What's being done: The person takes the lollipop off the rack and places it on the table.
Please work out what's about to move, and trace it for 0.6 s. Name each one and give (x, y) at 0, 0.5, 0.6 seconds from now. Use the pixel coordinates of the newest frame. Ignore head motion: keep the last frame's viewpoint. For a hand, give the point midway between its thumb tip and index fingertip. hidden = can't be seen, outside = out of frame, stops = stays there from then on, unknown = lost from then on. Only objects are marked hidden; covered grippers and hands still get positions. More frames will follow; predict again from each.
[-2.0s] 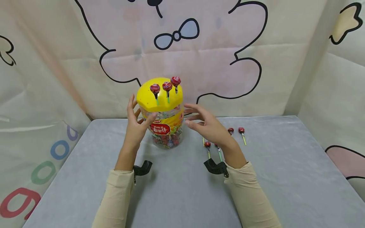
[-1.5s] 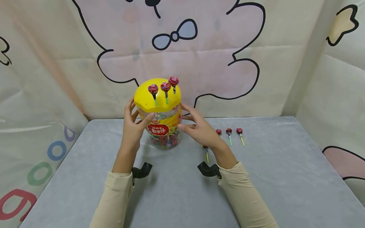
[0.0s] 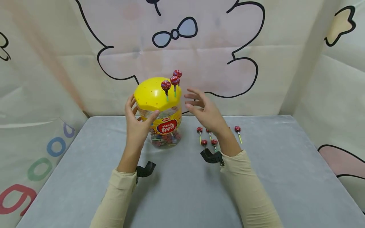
right hand: (187, 96) (176, 75) (175, 75)

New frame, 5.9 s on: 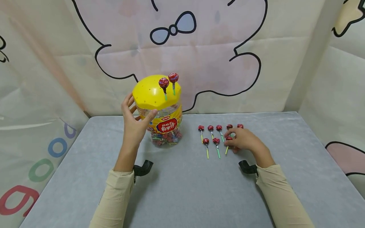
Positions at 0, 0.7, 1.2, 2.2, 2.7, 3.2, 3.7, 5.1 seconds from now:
red lollipop with green stick: (173, 80) (173, 80) (173, 80) (173, 80) (173, 80) (173, 80) (173, 80) (183, 71)
right hand: (227, 141) (228, 143) (229, 141) (182, 107) (182, 107) (179, 108) (177, 81) (181, 67)

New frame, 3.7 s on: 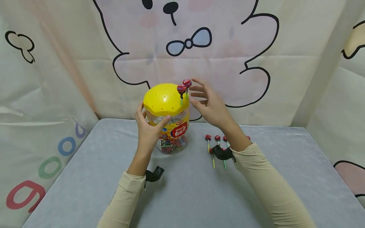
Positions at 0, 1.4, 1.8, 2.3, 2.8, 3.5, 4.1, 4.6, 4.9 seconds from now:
red lollipop with green stick: (187, 86) (198, 81) (205, 87) (213, 95) (221, 108) (236, 127) (241, 139) (247, 143) (246, 146)
right hand: (192, 90) (197, 77) (203, 85) (212, 93) (220, 106) (235, 125) (241, 137) (247, 143) (246, 145)

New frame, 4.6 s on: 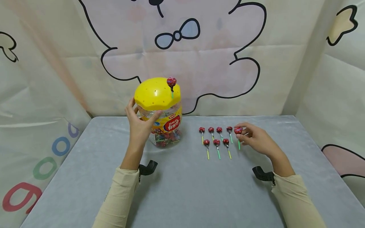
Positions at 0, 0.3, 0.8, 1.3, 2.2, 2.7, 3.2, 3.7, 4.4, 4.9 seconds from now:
red lollipop with green stick: (238, 134) (238, 137) (235, 141) stops
red lollipop with green stick: (172, 85) (172, 85) (172, 85) (172, 85) (172, 85) (172, 85) (172, 85) (174, 84) (179, 80) (188, 83)
right hand: (239, 133) (239, 135) (236, 140) (235, 142) (237, 136) (204, 120) (181, 89) (174, 83) (178, 78) (187, 81)

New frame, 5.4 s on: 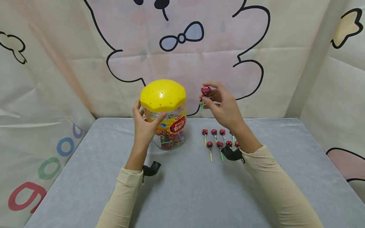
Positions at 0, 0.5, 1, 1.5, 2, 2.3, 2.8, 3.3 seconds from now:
red lollipop with green stick: (205, 94) (220, 109) (234, 118) (241, 123) (250, 128) (256, 134) (255, 141) (252, 145)
right hand: (206, 92) (221, 107) (234, 117) (242, 122) (250, 127) (256, 133) (254, 140) (253, 144)

